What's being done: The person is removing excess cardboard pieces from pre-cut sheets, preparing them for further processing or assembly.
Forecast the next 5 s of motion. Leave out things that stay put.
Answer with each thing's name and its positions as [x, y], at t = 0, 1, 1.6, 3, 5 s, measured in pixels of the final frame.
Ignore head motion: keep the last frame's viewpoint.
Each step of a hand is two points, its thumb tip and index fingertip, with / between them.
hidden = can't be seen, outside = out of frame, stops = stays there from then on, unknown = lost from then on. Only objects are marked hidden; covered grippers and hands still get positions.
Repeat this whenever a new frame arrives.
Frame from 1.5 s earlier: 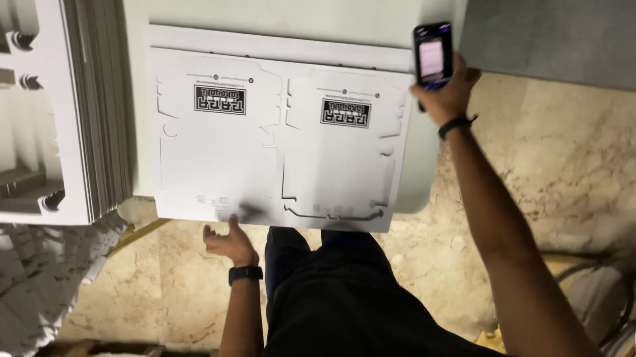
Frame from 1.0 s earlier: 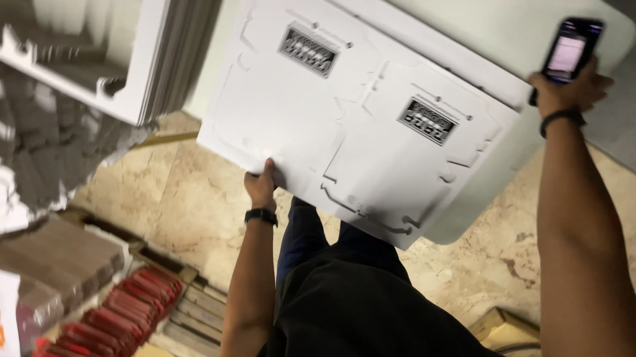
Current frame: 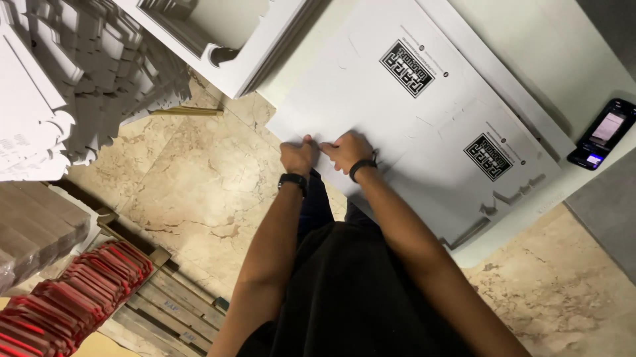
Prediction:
bunch of white pre-cut cardboard sheets with two black logos: [415, 127] [410, 128] [405, 132] [377, 135] hidden
left hand: [309, 134]/[295, 146] [316, 144]/[306, 153] [319, 142]/[311, 143] [295, 163]/[297, 143] unknown
right hand: [319, 147]/[330, 161] [319, 134]/[331, 142] [326, 144]/[336, 150] [612, 180]/[615, 155] [579, 158]/[602, 159]

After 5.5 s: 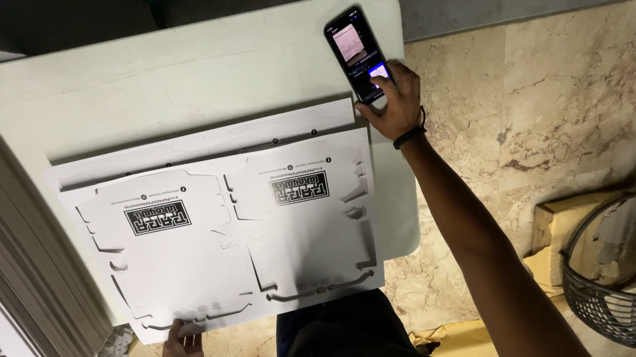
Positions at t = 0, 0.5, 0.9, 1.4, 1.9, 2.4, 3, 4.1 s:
bunch of white pre-cut cardboard sheets with two black logos: [237, 234] [237, 234] [237, 233] [236, 233] [236, 232] [235, 233] [238, 231] [251, 220]
left hand: [177, 318]/[181, 319] [178, 319]/[184, 318] [178, 320]/[182, 317] [177, 317]/[182, 317] [176, 319]/[182, 317] [176, 318]/[180, 319] [177, 318]/[180, 318] [150, 315]/[134, 322]
right hand: [355, 105]/[372, 80] [356, 103]/[375, 83] [355, 104]/[374, 81] [355, 102]/[371, 77] [356, 103]/[374, 78] [355, 102]/[374, 74] [357, 102]/[378, 75] [364, 212]/[388, 192]

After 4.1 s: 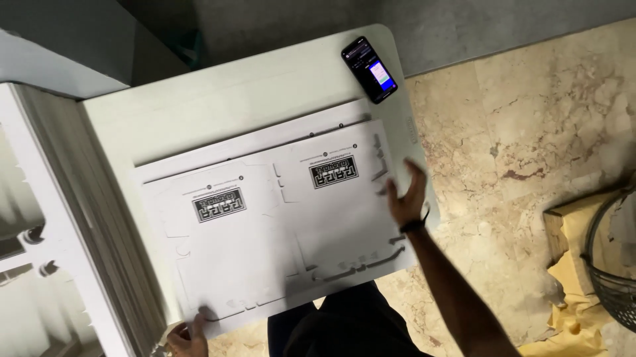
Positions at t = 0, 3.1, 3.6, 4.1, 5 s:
bunch of white pre-cut cardboard sheets with two black logos: [286, 223] hidden hidden [290, 217] [252, 229]

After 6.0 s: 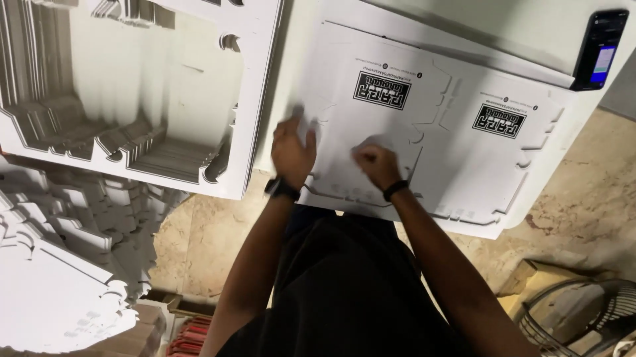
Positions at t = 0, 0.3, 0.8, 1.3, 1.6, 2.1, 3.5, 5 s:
bunch of white pre-cut cardboard sheets with two black logos: [429, 131] [431, 132] [422, 138] [419, 140] [425, 142] [432, 139] [428, 131] [428, 138]
left hand: [314, 130]/[299, 114] [319, 108]/[308, 87] [325, 81]/[309, 82] [328, 78]/[308, 74] [316, 81]/[309, 77] [317, 81]/[310, 82] [330, 60]/[313, 65] [309, 120]/[303, 112]
right hand: [355, 155]/[358, 156] [415, 136]/[439, 116] [409, 142]/[431, 118] [411, 141]/[432, 118] [411, 142]/[429, 120] [414, 130]/[424, 117] [333, 66]/[336, 84] [321, 114]/[329, 132]

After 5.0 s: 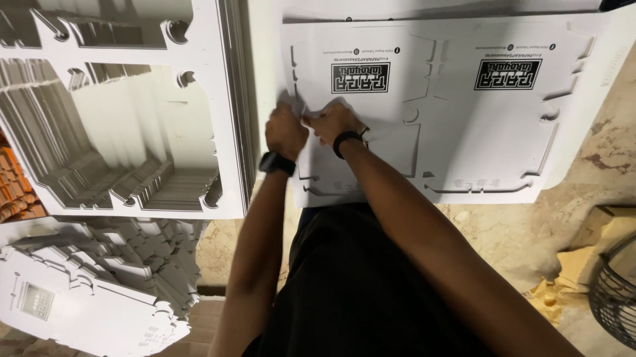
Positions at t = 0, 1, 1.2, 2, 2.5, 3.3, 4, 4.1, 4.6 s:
bunch of white pre-cut cardboard sheets with two black logos: [425, 114] [433, 124] [429, 120] [453, 125] [431, 115] [446, 113] [453, 109] [456, 105] [462, 120]
left hand: [299, 121]/[291, 115] [330, 144]/[308, 122] [302, 136]/[287, 118] [347, 76]/[353, 55] [308, 80]/[278, 58] [443, 107]/[424, 62] [460, 56]/[458, 21] [460, 57]/[454, 26] [464, 84]/[469, 80]
right hand: [302, 118]/[315, 134] [321, 146]/[329, 139] [340, 140]/[345, 135] [342, 133]/[350, 82] [476, 132]/[489, 120] [518, 198]/[542, 211] [476, 90]/[472, 111] [475, 88]/[477, 113] [461, 93]/[459, 112]

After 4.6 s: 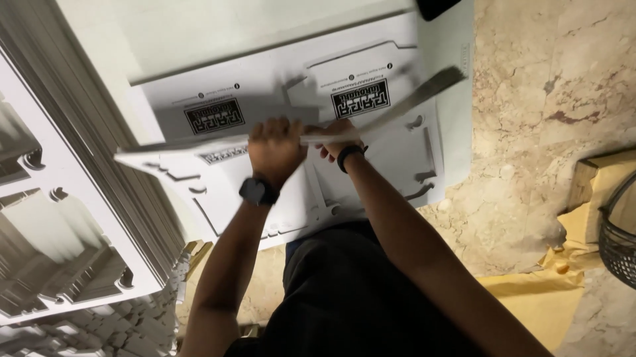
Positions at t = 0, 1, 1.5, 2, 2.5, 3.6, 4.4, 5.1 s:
bunch of white pre-cut cardboard sheets with two black logos: [303, 164] [310, 149] [309, 150] [301, 158] [295, 151] [279, 161] [288, 189] [279, 170]
left hand: [295, 131]/[295, 128] [322, 153]/[270, 116] [317, 154]/[267, 116] [212, 159]/[170, 155] [277, 129]/[269, 106] [272, 110]/[204, 110] [285, 132]/[229, 111] [241, 214]/[208, 215]
right hand: [311, 133]/[318, 148] [422, 144]/[439, 131] [412, 142]/[429, 128] [344, 131]/[342, 116] [259, 94]/[270, 75] [261, 130]/[271, 123] [294, 180]/[289, 164] [278, 148]/[280, 144]

